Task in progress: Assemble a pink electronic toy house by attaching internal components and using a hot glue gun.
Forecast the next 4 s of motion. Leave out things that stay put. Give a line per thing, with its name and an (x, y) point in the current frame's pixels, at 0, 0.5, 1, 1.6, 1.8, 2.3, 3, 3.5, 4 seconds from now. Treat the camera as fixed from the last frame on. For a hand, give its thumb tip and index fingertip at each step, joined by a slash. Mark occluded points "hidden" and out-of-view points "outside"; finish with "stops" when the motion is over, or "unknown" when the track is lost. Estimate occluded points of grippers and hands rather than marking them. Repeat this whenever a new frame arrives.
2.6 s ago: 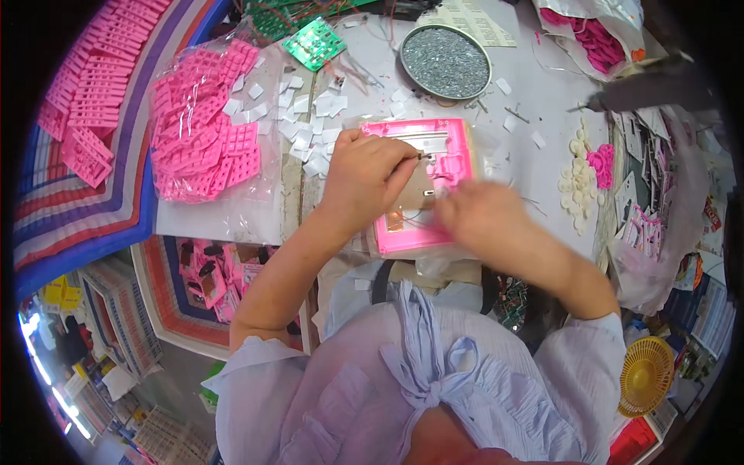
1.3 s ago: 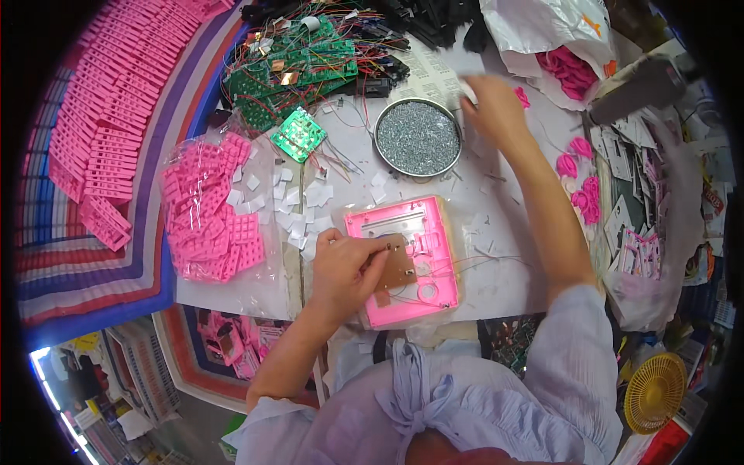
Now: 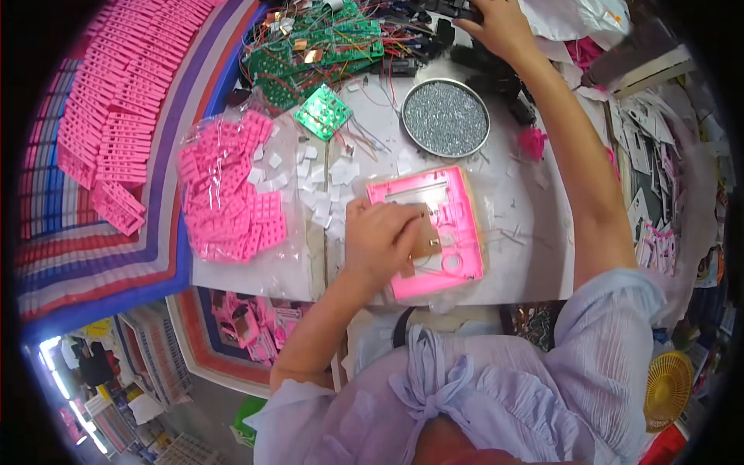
black plastic roller mechanism: (453, 7) (443, 238) (412, 238) (406, 243) (406, 242) (420, 235) (420, 235) (420, 235) (414, 234)
dark gray electric screwdriver: (630, 53) (630, 53) (630, 53) (630, 53) (630, 53) (582, 42) (570, 73) (605, 245) (583, 228)
left hand: (414, 222)/(415, 214) (403, 218)/(399, 213) (401, 224)/(404, 216) (407, 218)/(401, 210) (408, 219)/(403, 211) (434, 120)/(423, 114) (453, 121)/(441, 119) (432, 253)/(431, 246) (411, 257)/(402, 224)
right hand: (455, 25)/(466, 4) (457, 243)/(452, 201) (438, 231)/(430, 207) (437, 238)/(423, 218) (435, 245)/(422, 219) (596, 60)/(592, 34) (517, 105)/(499, 62) (523, 301)/(519, 227) (473, 262)/(471, 208)

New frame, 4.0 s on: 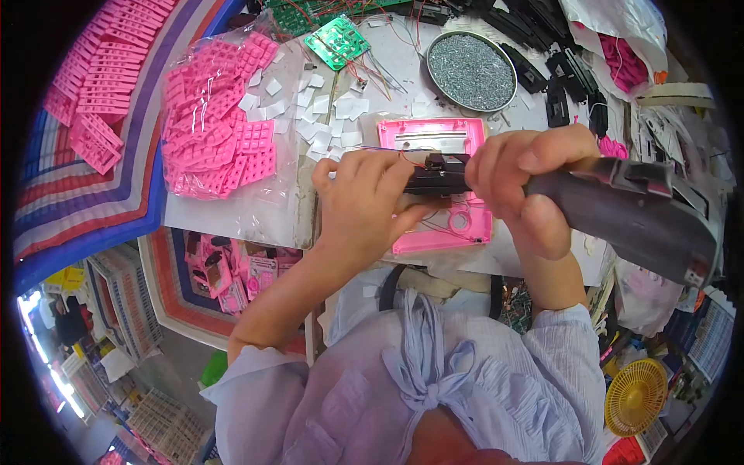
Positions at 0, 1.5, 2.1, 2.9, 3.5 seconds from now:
black plastic roller mechanism: (435, 178) (445, 156) (433, 137) stops
dark gray electric screwdriver: (610, 212) (643, 61) (632, 62) (612, 65) (612, 59)
left hand: (418, 207)/(417, 167) (424, 197)/(402, 148) (422, 193)/(415, 137) (461, 69)/(459, 67) (482, 74)/(456, 66)
right hand: (536, 210)/(534, 150) (468, 169)/(456, 139) (464, 145)/(454, 108) (563, 77)/(537, 12) (571, 50)/(551, 24)

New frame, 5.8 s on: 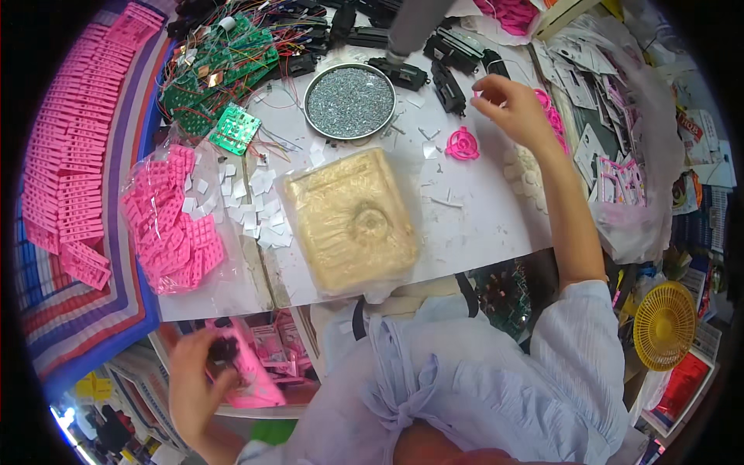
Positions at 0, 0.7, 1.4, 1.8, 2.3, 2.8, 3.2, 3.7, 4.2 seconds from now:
round pink plastic knob: (462, 145) (464, 145) (372, 220) stops
pink plastic toy panel with keypad holes: hidden hidden hidden hidden hidden (84, 252) (79, 262) (228, 197) (326, 215)
Hello Kitty printed faceplate: hidden hidden hidden hidden hidden hidden hidden (522, 150) (328, 238)
left hand: (232, 359)/(213, 321) (382, 254)/(385, 231) (381, 274)/(374, 241) (108, 180)/(75, 199) (101, 258)/(96, 260) (106, 253)/(102, 257) (88, 269)/(89, 274) (212, 284)/(198, 242) (308, 252)/(281, 215)
right hand: (468, 99)/(474, 85) (472, 154)/(478, 141) (380, 218)/(376, 207) (461, 181)/(449, 165) (479, 180)/(474, 170) (574, 110)/(575, 100) (578, 103)/(578, 100) (571, 126)/(563, 107) (349, 197)/(361, 122)

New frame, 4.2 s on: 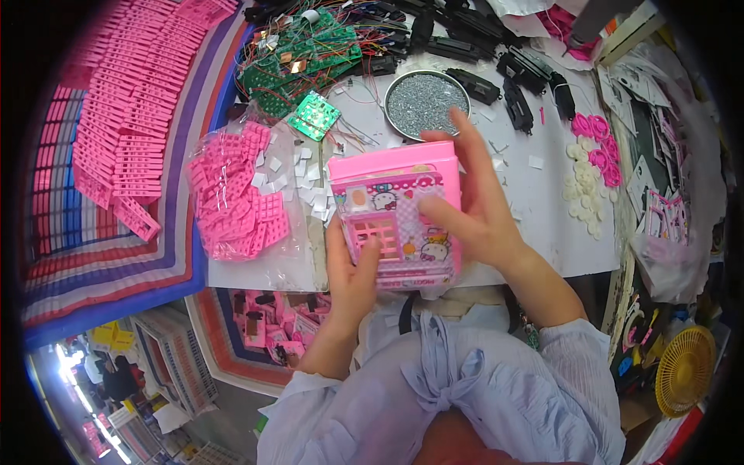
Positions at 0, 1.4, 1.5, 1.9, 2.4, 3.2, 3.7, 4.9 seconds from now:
pink plastic toy panel with keypad holes: (395, 209) (374, 205) (379, 200) (390, 191) (421, 216) stops
Hello Kitty printed faceplate: (395, 230) (377, 218) (381, 213) (388, 205) hidden hidden hidden hidden
left hand: (372, 242)/(349, 204) (295, 202)/(319, 196) (296, 204)/(325, 197) (331, 218)/(346, 201) (366, 247)/(390, 227) (415, 260)/(431, 237) (415, 263)/(429, 239) (436, 257)/(436, 242)
right hand: (424, 193)/(440, 126) (433, 262)/(414, 215) (435, 256)/(418, 207) (439, 244)/(425, 207) (463, 224)/(443, 179) (577, 153)/(576, 139) (573, 143)/(572, 134) (450, 231)/(448, 222)

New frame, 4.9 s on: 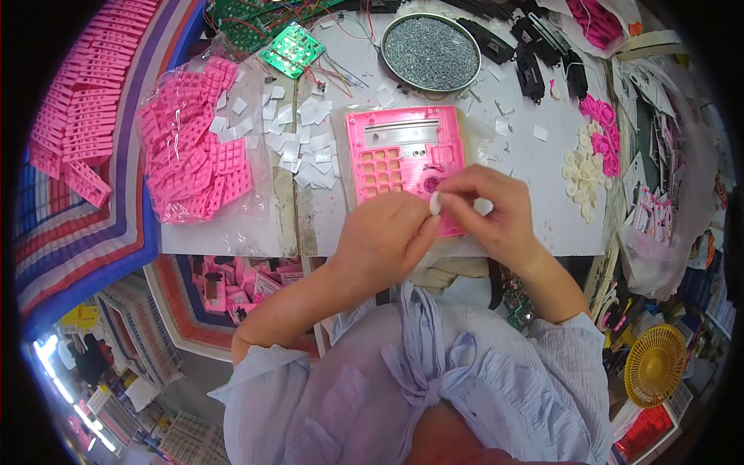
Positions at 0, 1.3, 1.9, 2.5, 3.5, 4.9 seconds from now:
dark gray electric screwdriver: (620, 44) (620, 44) (509, 6) (596, 61) (601, 201) (625, 94)
small white plastic cam disc: (436, 203) hidden (431, 186) stops
left hand: (428, 223)/(431, 207) (412, 222)/(422, 176) (427, 53)/(421, 56) (419, 45)/(403, 47) (424, 217)/(430, 200) (215, 88)/(211, 79)
right hand: (448, 196)/(447, 186) (434, 181)/(441, 171) outside (512, 91)/(497, 31) (494, 206)/(497, 149) (566, 95)/(577, 46)

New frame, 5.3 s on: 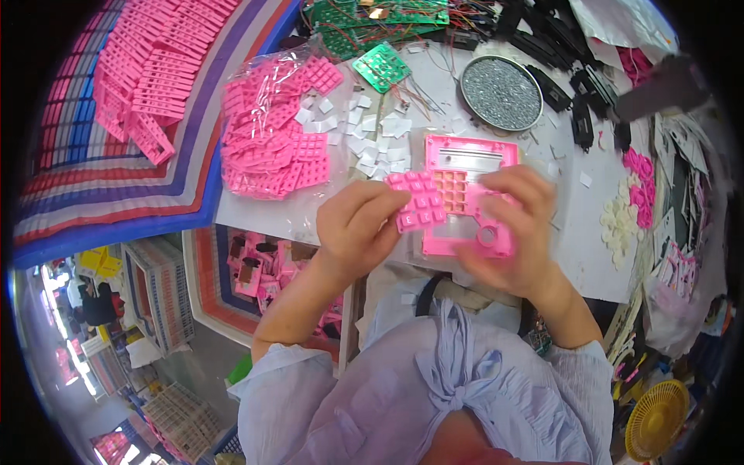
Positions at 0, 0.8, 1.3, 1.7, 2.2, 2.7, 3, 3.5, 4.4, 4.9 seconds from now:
pink keypad button sheet: (416, 200) (448, 192) hidden hidden hidden hidden hidden (450, 193) stops
green and brown circuit board with wires: (381, 66) (381, 66) (387, 69) (366, 56) (432, 177) (426, 194) (460, 167) (385, 184) (423, 237) (473, 319)
left hand: (394, 210)/(405, 196) (378, 196)/(376, 181) (383, 60)/(361, 53) (373, 64)/(356, 60) (393, 210)/(374, 168) (408, 258)/(411, 233) (391, 256)/(383, 239) (391, 198)/(406, 176) (426, 248)/(428, 241) (464, 321)/(465, 312)
right hand: (468, 237)/(485, 198) (453, 202)/(450, 157) unknown

